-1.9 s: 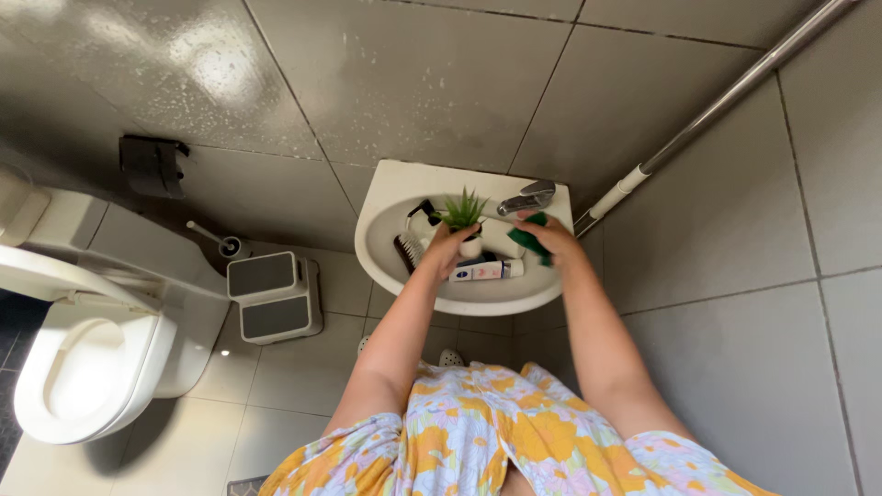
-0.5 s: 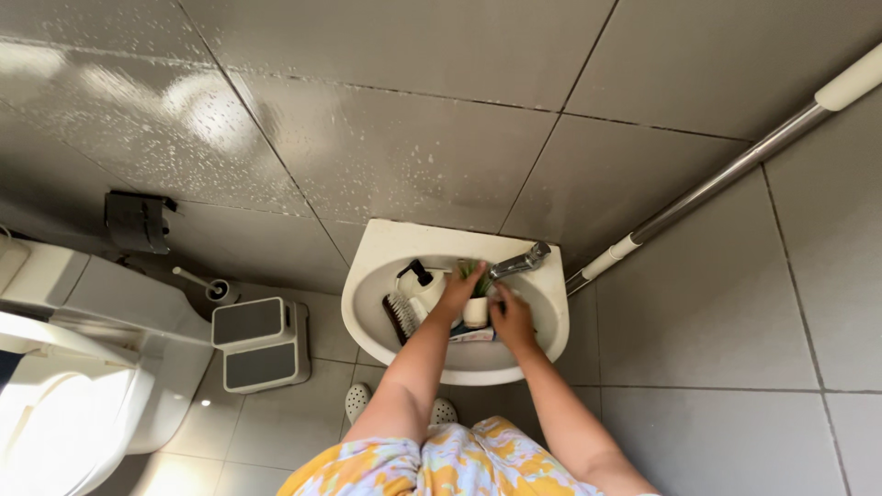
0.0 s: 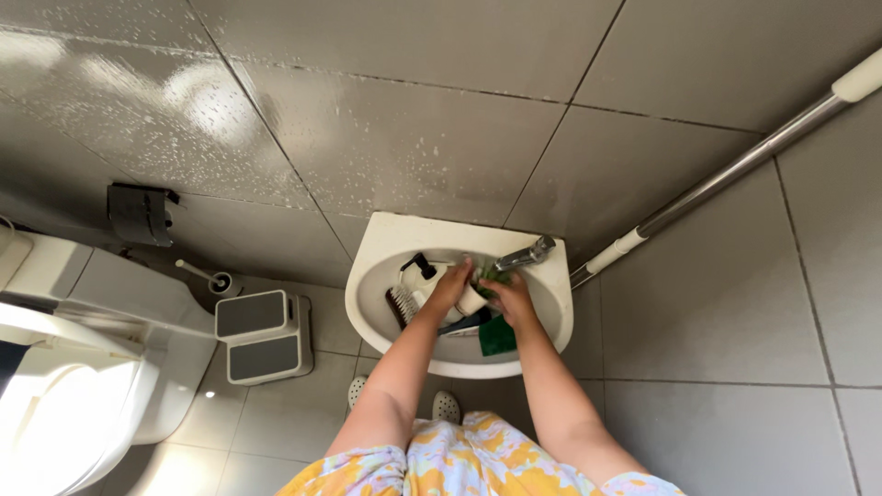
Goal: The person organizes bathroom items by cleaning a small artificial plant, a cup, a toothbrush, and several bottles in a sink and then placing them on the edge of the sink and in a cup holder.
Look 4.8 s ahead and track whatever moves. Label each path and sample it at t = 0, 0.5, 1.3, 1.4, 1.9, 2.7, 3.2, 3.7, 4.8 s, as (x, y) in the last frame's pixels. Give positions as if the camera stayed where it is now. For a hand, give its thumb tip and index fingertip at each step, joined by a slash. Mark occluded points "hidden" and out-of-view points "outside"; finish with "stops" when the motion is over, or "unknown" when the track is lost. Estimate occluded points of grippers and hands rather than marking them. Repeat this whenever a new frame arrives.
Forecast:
small artificial plant in white pot: (478, 292) (492, 284) (482, 299) (480, 293) (483, 293) (487, 296) (485, 296) (491, 240) (478, 282)
left hand: (468, 259)/(472, 266) (472, 275)/(470, 271) (474, 259)/(479, 265) (472, 263)/(486, 266) (479, 299)/(465, 270) (429, 263)/(431, 261) (423, 260)/(448, 253) (421, 259)/(435, 253) (434, 269)/(445, 265)
right hand: (485, 281)/(494, 270) (502, 278)/(514, 274) (483, 267)/(487, 255) (480, 258)/(484, 253) (484, 276)/(489, 267) (480, 316)/(500, 291) (475, 315)/(493, 283) (469, 248)/(497, 214) (467, 287)/(475, 279)

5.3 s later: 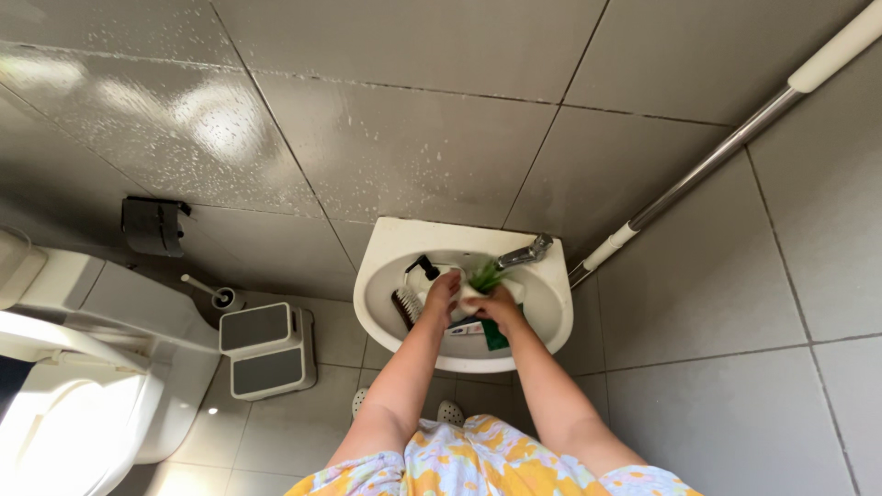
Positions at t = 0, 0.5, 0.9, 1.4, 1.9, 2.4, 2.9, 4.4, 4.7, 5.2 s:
small artificial plant in white pot: (478, 287) (458, 250) (468, 227) (478, 274) (511, 273) (566, 248) (565, 246) hidden hidden hidden
left hand: (451, 271)/(459, 269) (441, 234)/(458, 226) (445, 208)/(464, 200) (460, 249)/(480, 249) (471, 274)/(484, 276) (470, 275)/(475, 273) (460, 274)/(464, 272) outside outside outside
right hand: (463, 304)/(471, 288) (529, 247)/(549, 217) (500, 268)/(518, 230) (496, 279)/(500, 244) (528, 289)/(524, 256) (545, 257)/(560, 253) (547, 260)/(573, 244) outside outside outside

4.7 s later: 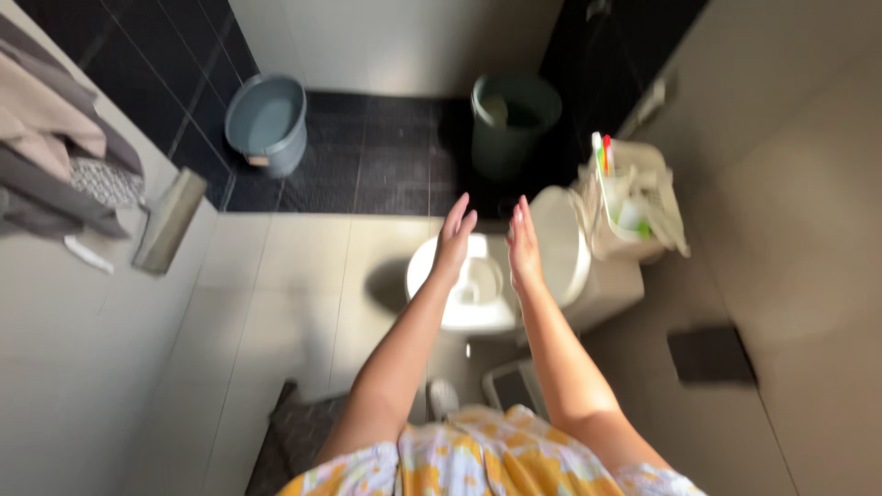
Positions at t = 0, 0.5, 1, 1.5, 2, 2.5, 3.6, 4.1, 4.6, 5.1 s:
white bidet sprayer with hose: (653, 96) (653, 96) (653, 96) (653, 96) (653, 96) (640, 100) (660, 108) (651, 308) (668, 335) (729, 399)
left hand: (473, 209)/(466, 191) (466, 124)/(462, 114) (491, 68)/(496, 63) (571, 51)/(577, 51) (643, 77)/(637, 81) (653, 108)/(638, 92) (633, 50)/(660, 67) (545, 228)/(537, 225) (547, 268)/(542, 265) (595, 346)/(585, 341)
right hand: (519, 213)/(523, 199) (511, 134)/(529, 123) (521, 95)/(552, 93) (587, 79)/(625, 83) (626, 68)/(659, 73) (625, 103)/(647, 112) (654, 82)/(668, 87) (661, 261)/(650, 265) (672, 301)/(665, 308) (719, 361)/(717, 368)

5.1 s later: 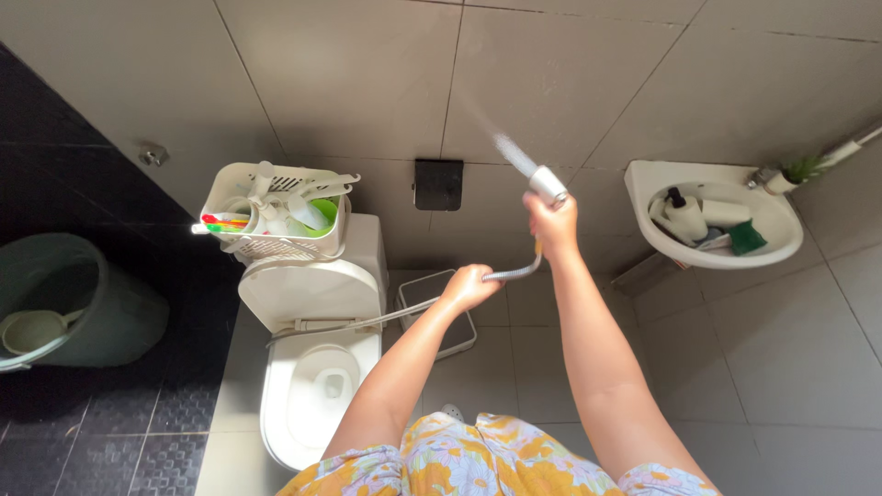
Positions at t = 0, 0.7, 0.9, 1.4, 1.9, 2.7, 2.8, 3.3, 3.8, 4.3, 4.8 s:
white bidet sprayer with hose: (547, 189) (584, 215) (627, 202) (694, 188) (713, 201) (729, 206) (744, 208) (751, 221) (803, 204) (769, 200) (774, 177)
left hand: (503, 283)/(493, 288) (511, 295)/(502, 296) (522, 277)/(513, 283) (573, 266)/(561, 274) (593, 270)/(585, 272) (623, 262)/(623, 260) (627, 264)/(623, 262) (629, 262)/(621, 263) (641, 238)/(635, 240) (626, 244)/(621, 245) (633, 242)/(625, 246)
right hand: (527, 196)/(532, 198) (564, 213)/(567, 218) (601, 196)/(606, 203) (661, 181)/(662, 190) (674, 198)/(676, 205) (692, 206)/(695, 212) (701, 208)/(704, 214) (711, 220)/(711, 226) (766, 195)/(765, 204) (725, 197)/(730, 203) (734, 176)/(741, 184)

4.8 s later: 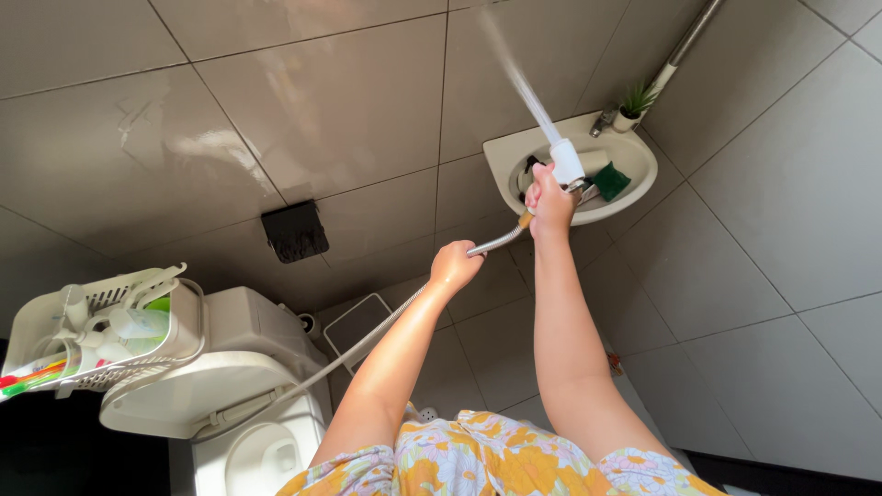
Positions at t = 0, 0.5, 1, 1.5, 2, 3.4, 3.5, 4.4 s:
white bidet sprayer with hose: (565, 165) (523, 169) (388, 153) (290, 185) (273, 153) (442, 177) (447, 190) (522, 214)
left hand: (482, 254)/(478, 258) (455, 262)/(456, 263) (386, 270)/(385, 273) (343, 283)/(340, 289) (344, 261)/(343, 270) (431, 271)/(425, 273) (436, 279)/(430, 279) (463, 293)/(459, 291)
right hand: (541, 167)/(550, 173) (498, 171)/(506, 177) (363, 180)/(371, 179) (284, 207)/(291, 207) (270, 182)/(276, 181) (432, 192)/(437, 194) (436, 203)/(442, 204) (508, 220)/(513, 216)

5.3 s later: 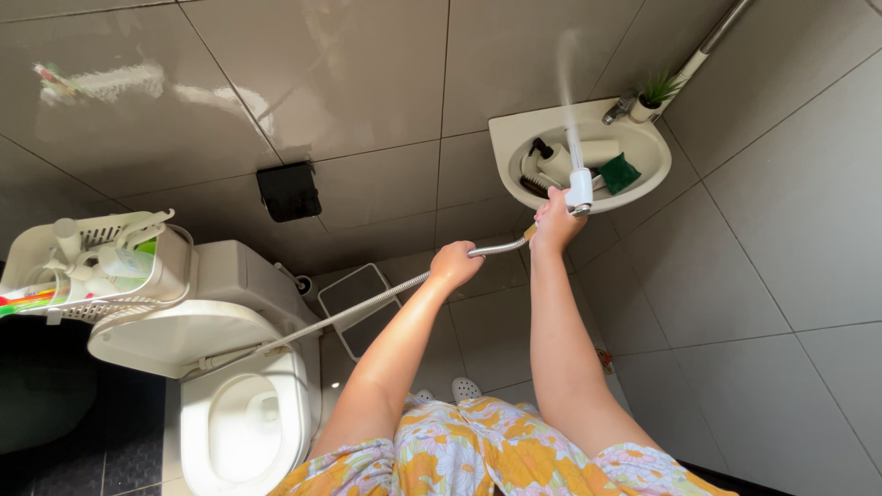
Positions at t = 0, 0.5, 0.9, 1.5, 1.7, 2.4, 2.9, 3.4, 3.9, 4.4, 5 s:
white bidet sprayer with hose: (579, 193) (570, 199) (585, 213) (608, 236) (595, 230) (557, 204) (393, 150) (99, 201) (4, 276) outside outside
left hand: (481, 257)/(475, 260) (482, 265)/(477, 265) (487, 267)/(479, 272) (502, 272)/(496, 272) (501, 279)/(497, 278) (477, 276)/(472, 276) (384, 264)/(377, 274) (205, 324)/(207, 330) (130, 372)/(128, 376) outside outside
right hand: (557, 187)/(563, 197) (548, 199)/(554, 206) (557, 206)/(560, 213) (585, 225)/(587, 233) (573, 228)/(577, 235) (547, 201)/(547, 207) (365, 161)/(370, 159) (75, 234)/(86, 231) outside outside outside

